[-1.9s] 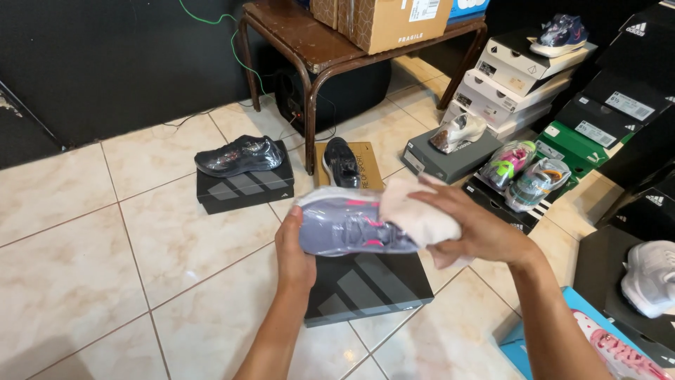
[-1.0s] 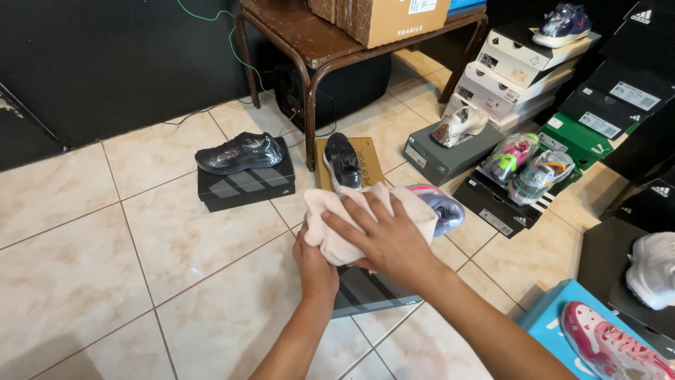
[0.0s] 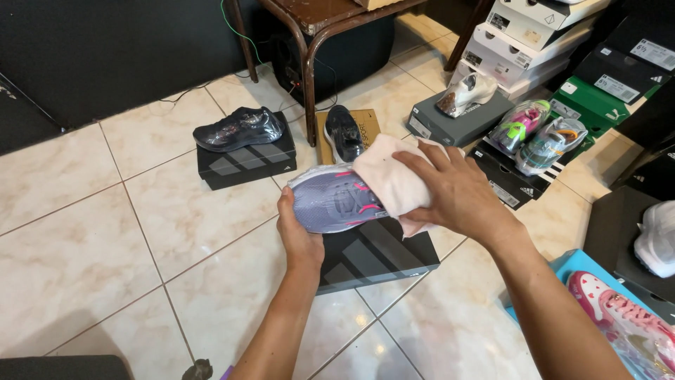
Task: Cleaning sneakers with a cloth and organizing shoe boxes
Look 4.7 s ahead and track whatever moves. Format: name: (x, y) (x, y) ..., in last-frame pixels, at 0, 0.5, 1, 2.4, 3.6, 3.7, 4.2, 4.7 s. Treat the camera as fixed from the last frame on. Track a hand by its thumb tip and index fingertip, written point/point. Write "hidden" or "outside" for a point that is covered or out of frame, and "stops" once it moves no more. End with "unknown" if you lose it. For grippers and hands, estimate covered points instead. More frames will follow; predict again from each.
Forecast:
purple and pink sneaker in plastic wrap: (353, 197) (433, 192) (320, 198) (325, 193) (390, 173) (389, 174) (383, 178) (333, 203)
pale pink cloth: (399, 179) (357, 195) (379, 171) (386, 179) (475, 166) (453, 194) (414, 215) (380, 184)
left hand: (284, 182)/(302, 185) (323, 197)/(330, 187) (263, 187)/(284, 183) (289, 180)/(290, 164) (296, 193)/(330, 190) (294, 192)/(330, 188) (287, 193)/(314, 186) (283, 178)/(296, 180)
right hand: (406, 221)/(396, 155) (354, 241)/(325, 182) (396, 201)/(370, 155) (393, 218)/(369, 160) (420, 177)/(424, 163) (405, 188)/(411, 169) (369, 209)/(382, 162) (394, 223)/(387, 156)

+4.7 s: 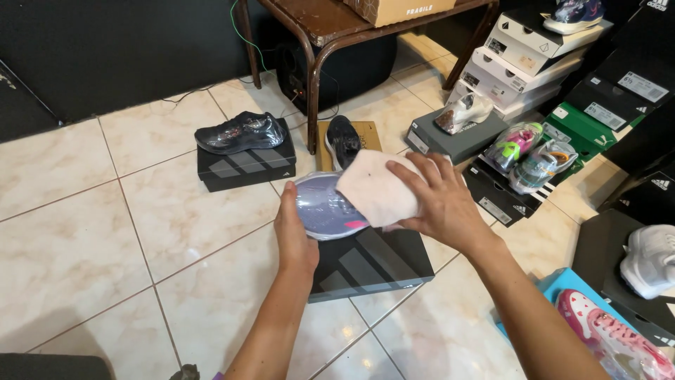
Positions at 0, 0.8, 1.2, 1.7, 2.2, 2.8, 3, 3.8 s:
purple and pink sneaker in plastic wrap: (333, 207) (425, 215) (344, 208) (340, 201) (429, 200) (335, 219) (350, 212) (430, 237)
pale pink cloth: (380, 190) (351, 215) (404, 198) (404, 193) (364, 212) (375, 203) (437, 173) (360, 235)
left hand: (287, 179)/(298, 183) (317, 208)/(322, 197) (284, 188)/(293, 191) (285, 198)/(294, 177) (321, 199)/(326, 190) (301, 205)/(311, 208) (283, 206)/(298, 211) (329, 210)/(338, 215)
right hand: (391, 228)/(387, 163) (346, 256)/(338, 192) (410, 229)/(404, 172) (412, 225)/(410, 167) (372, 249)/(353, 186) (390, 230)/(383, 187) (430, 180)/(437, 167) (347, 265)/(335, 211)

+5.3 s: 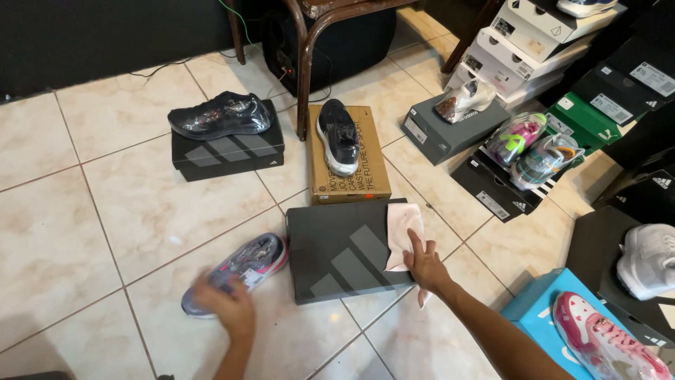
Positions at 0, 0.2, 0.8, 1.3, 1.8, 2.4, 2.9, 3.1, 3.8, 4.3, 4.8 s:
pale pink cloth: (404, 237) (398, 238) (411, 238) (375, 222) (418, 241) (334, 234) (402, 224) (339, 213) (407, 233) (316, 223) (401, 229)
black Adidas shoe box: (350, 251) (345, 252) (355, 252) (372, 244) (372, 243) (383, 243) (359, 238) (370, 241) (356, 239) (373, 246) (349, 236)
left hand: (234, 279)/(205, 273) (289, 278)/(277, 268) (314, 275)/(297, 269) (360, 277)/(314, 256) (389, 267)/(333, 241) (346, 277)/(311, 255) (318, 259)/(297, 247) (307, 251)/(305, 246) (311, 237)/(296, 241) (285, 236)/(304, 251) (290, 233)/(291, 244)
right hand: (405, 250)/(408, 231) (397, 255)/(406, 235) (409, 251)/(412, 228) (374, 241)/(374, 217) (411, 240)/(419, 238) (335, 259)/(331, 232) (388, 222)/(401, 211) (334, 230)/(342, 209) (393, 233)/(407, 224) (319, 245)/(318, 220) (387, 232)/(402, 222)

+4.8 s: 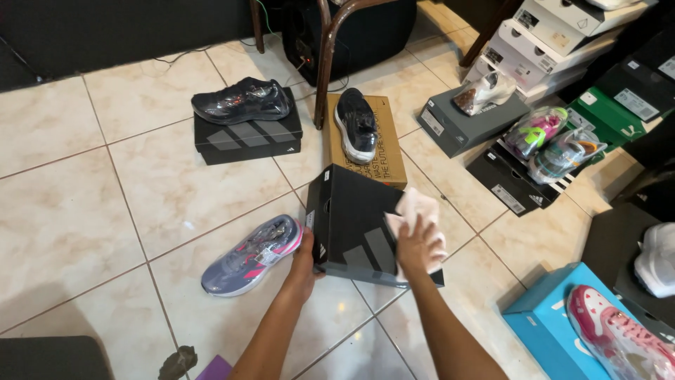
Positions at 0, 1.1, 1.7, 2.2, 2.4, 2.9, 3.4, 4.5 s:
pale pink cloth: (418, 222) (444, 247) (465, 188) (411, 189) (382, 193) (405, 193) (429, 235) (464, 207)
black Adidas shoe box: (366, 226) (387, 233) (384, 237) (359, 231) (367, 228) (355, 235) (358, 249) (381, 228)
left hand: (307, 221)/(307, 233) (349, 291)/(311, 222) (342, 277)/(314, 200) (323, 272)/(294, 202) (323, 273)/(294, 203) (321, 282)/(290, 213) (316, 230)/(286, 220) (314, 203)/(313, 185)
right hand: (404, 224)/(419, 215) (464, 227)/(455, 234) (469, 186)/(466, 191) (400, 197)/(405, 179) (373, 206)/(380, 182) (393, 200)/(399, 180) (437, 216)/(439, 228) (470, 211)/(465, 206)

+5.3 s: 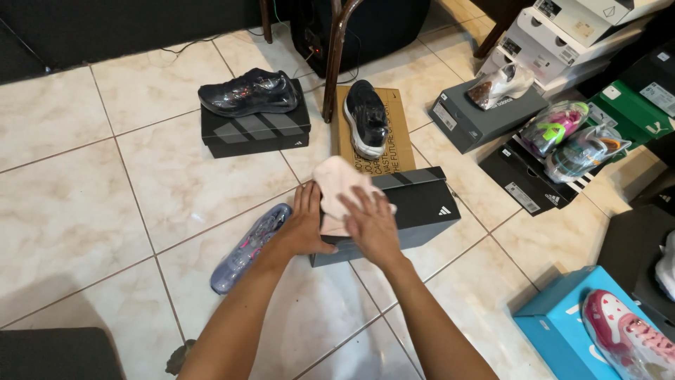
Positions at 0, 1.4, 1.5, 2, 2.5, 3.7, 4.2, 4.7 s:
pale pink cloth: (344, 192) (446, 197) (452, 188) (383, 218) (393, 226) (348, 241) (442, 231) (391, 249)
black Adidas shoe box: (392, 213) (368, 214) (365, 213) (368, 180) (365, 248) (392, 264) (394, 252) (394, 252)
left hand: (334, 251)/(316, 182) (370, 241)/(371, 177) (371, 235)/(363, 171) (349, 188)/(306, 157) (349, 241)/(327, 203) (351, 335)/(324, 291) (350, 302)/(331, 272) (339, 293)/(331, 268)
right hand: (347, 218)/(343, 197) (450, 190)/(453, 189) (454, 193)/(449, 188) (367, 232)/(374, 225) (385, 250)/(393, 231) (345, 267)/(346, 242) (420, 240)/(435, 226) (386, 272)/(390, 251)

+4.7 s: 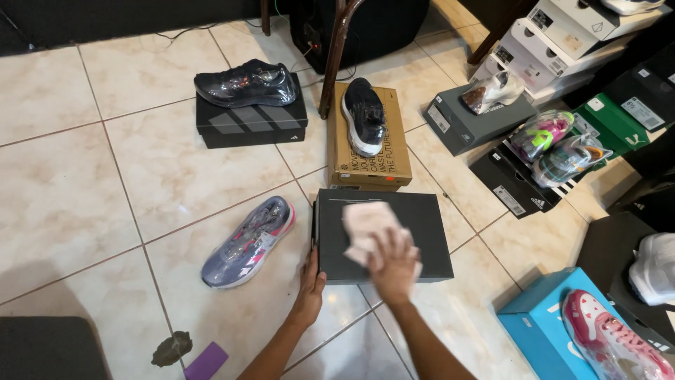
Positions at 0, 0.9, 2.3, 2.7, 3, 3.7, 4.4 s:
pale pink cloth: (376, 232) (471, 230) (350, 183) (390, 191) (377, 185) (460, 225) (369, 212)
black Adidas shoe box: (382, 235) (382, 235) (387, 216) (384, 218) (386, 220) (380, 238) (373, 246)
left hand: (322, 273)/(315, 249) (303, 261)/(305, 261) (323, 224)/(310, 204) (323, 225)/(311, 204) (330, 237)/(310, 208) (331, 200)/(311, 199) (308, 275)/(301, 260)
right hand: (369, 254)/(375, 234) (471, 235)/(466, 238) (350, 207)/(344, 187) (376, 198)/(385, 177) (384, 210)/(377, 190) (475, 199)/(460, 217) (352, 232)/(362, 208)

